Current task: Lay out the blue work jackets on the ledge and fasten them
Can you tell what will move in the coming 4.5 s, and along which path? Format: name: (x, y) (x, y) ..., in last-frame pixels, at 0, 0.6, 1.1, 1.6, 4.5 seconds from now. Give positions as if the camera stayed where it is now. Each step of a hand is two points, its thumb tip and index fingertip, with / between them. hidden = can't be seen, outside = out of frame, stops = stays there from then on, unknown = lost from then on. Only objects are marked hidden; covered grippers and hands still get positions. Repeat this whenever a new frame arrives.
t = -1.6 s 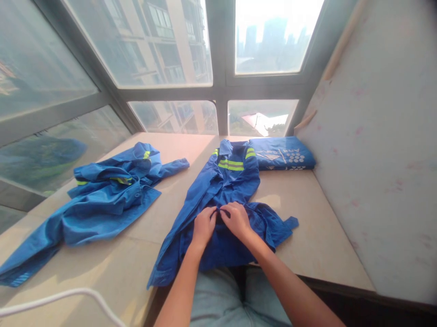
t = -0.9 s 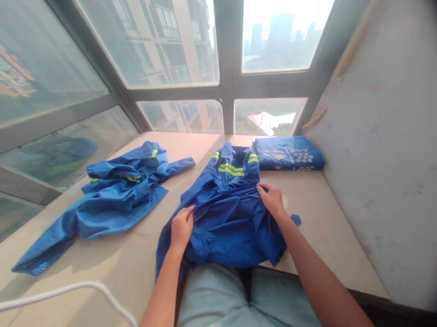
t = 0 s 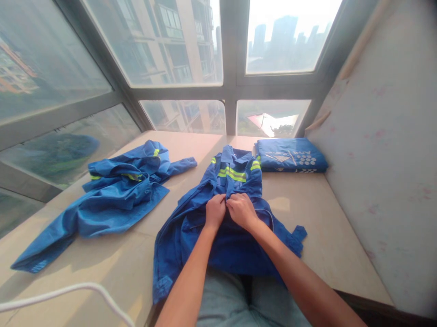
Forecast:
blue work jacket with reflective stripes: (229, 214) (227, 218) (222, 222) (222, 221) (135, 180)
left hand: (224, 200)/(230, 199) (228, 207)/(232, 208) (197, 194)/(198, 190) (215, 196)/(219, 187) (198, 207)/(196, 200)
right hand: (229, 203)/(229, 208) (232, 200)/(229, 201) (241, 202)/(238, 203) (235, 190)/(234, 186) (282, 212)/(277, 208)

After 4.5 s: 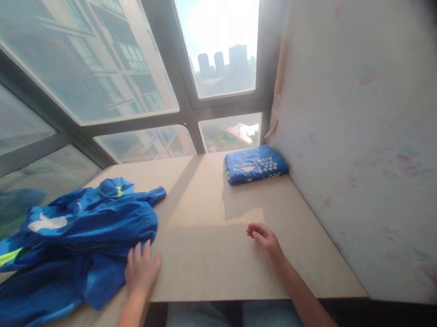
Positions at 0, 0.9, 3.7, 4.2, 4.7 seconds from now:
blue work jacket with reflective stripes: (255, 163) (254, 165) (190, 227) (196, 224) (186, 231)
left hand: (167, 249)/(165, 240) (202, 237)/(201, 223) (150, 237)/(150, 229) (175, 243)/(169, 234) (115, 258)/(102, 250)
right hand: (251, 231)/(249, 228) (256, 171)/(254, 167) unknown

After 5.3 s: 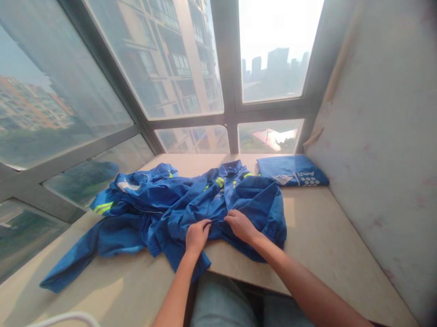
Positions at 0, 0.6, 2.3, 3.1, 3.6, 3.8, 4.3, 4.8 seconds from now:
blue work jacket with reflective stripes: (222, 211) (217, 210) (227, 207) (215, 221) (208, 216) (139, 192) (145, 196) (145, 196)
left hand: (209, 223)/(213, 221) (196, 213)/(198, 211) (200, 182)/(200, 185) (222, 231)/(208, 211) (187, 209)/(182, 198) (140, 190)/(133, 183) (185, 215)/(177, 205) (234, 213)/(235, 205)
right hand: (231, 221)/(224, 223) (260, 222)/(254, 225) (285, 172)/(285, 180) unknown

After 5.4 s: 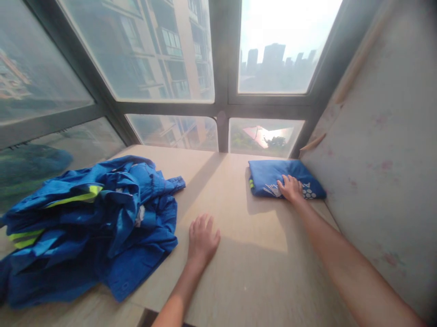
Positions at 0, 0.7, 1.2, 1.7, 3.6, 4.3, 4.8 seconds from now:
blue work jacket with reflective stripes: (284, 179) (280, 212) (275, 286) outside (243, 256) (239, 246) (236, 249)
left hand: (215, 230)/(213, 218) (216, 231)/(213, 219) (211, 234)/(212, 226) (206, 237)/(211, 232) unknown
right hand: (279, 180)/(282, 175) (280, 219)/(278, 213) (303, 277)/(290, 272) (282, 170)/(287, 185) (257, 208)/(251, 199) (294, 244)/(286, 232) (304, 265)/(296, 252)

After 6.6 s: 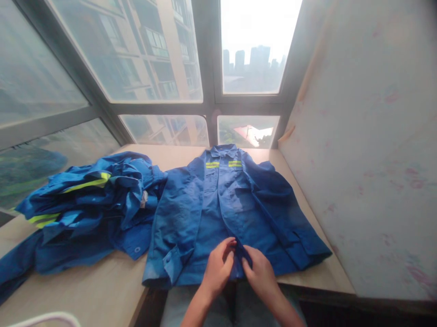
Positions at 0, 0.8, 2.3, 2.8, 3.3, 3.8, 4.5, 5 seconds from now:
blue work jacket with reflective stripes: (229, 216) (227, 215) (229, 211) (228, 207) (227, 208) (226, 207) (229, 202) (231, 208)
left hand: (231, 252)/(235, 240) (232, 261)/(237, 254) (224, 182)/(226, 180) (225, 159)/(224, 155) (226, 158)/(226, 157) (225, 157)/(226, 160) (228, 200)/(231, 203) (230, 250)/(236, 250)
right hand: (245, 259)/(239, 248) (239, 241)/(229, 231) (229, 167)/(228, 164) (229, 162)/(226, 157) (229, 161)/(226, 156) (229, 161)/(225, 158) (227, 161)/(227, 158) (224, 169)/(225, 164)

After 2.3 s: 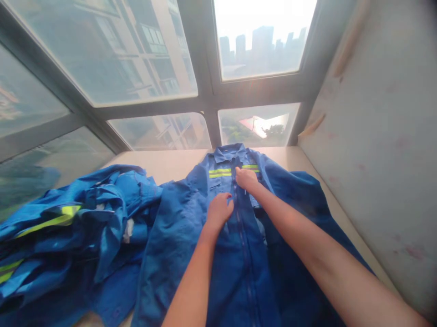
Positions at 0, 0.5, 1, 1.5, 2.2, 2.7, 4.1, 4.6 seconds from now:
blue work jacket with reflective stripes: (240, 236) (239, 223) (238, 225) (237, 224) (239, 222) (243, 235) (246, 251) (244, 250)
left hand: (232, 202)/(234, 198) (231, 165)/(229, 160) (232, 163)/(232, 162) (232, 163)/(232, 165) (239, 230)/(244, 234) (247, 312)/(255, 314) outside outside
right hand: (238, 177)/(236, 173) (236, 168)/(233, 162) (236, 168)/(233, 161) (237, 167)/(232, 163) (234, 168)/(234, 163) (230, 182)/(232, 175) (230, 235)/(229, 220) outside

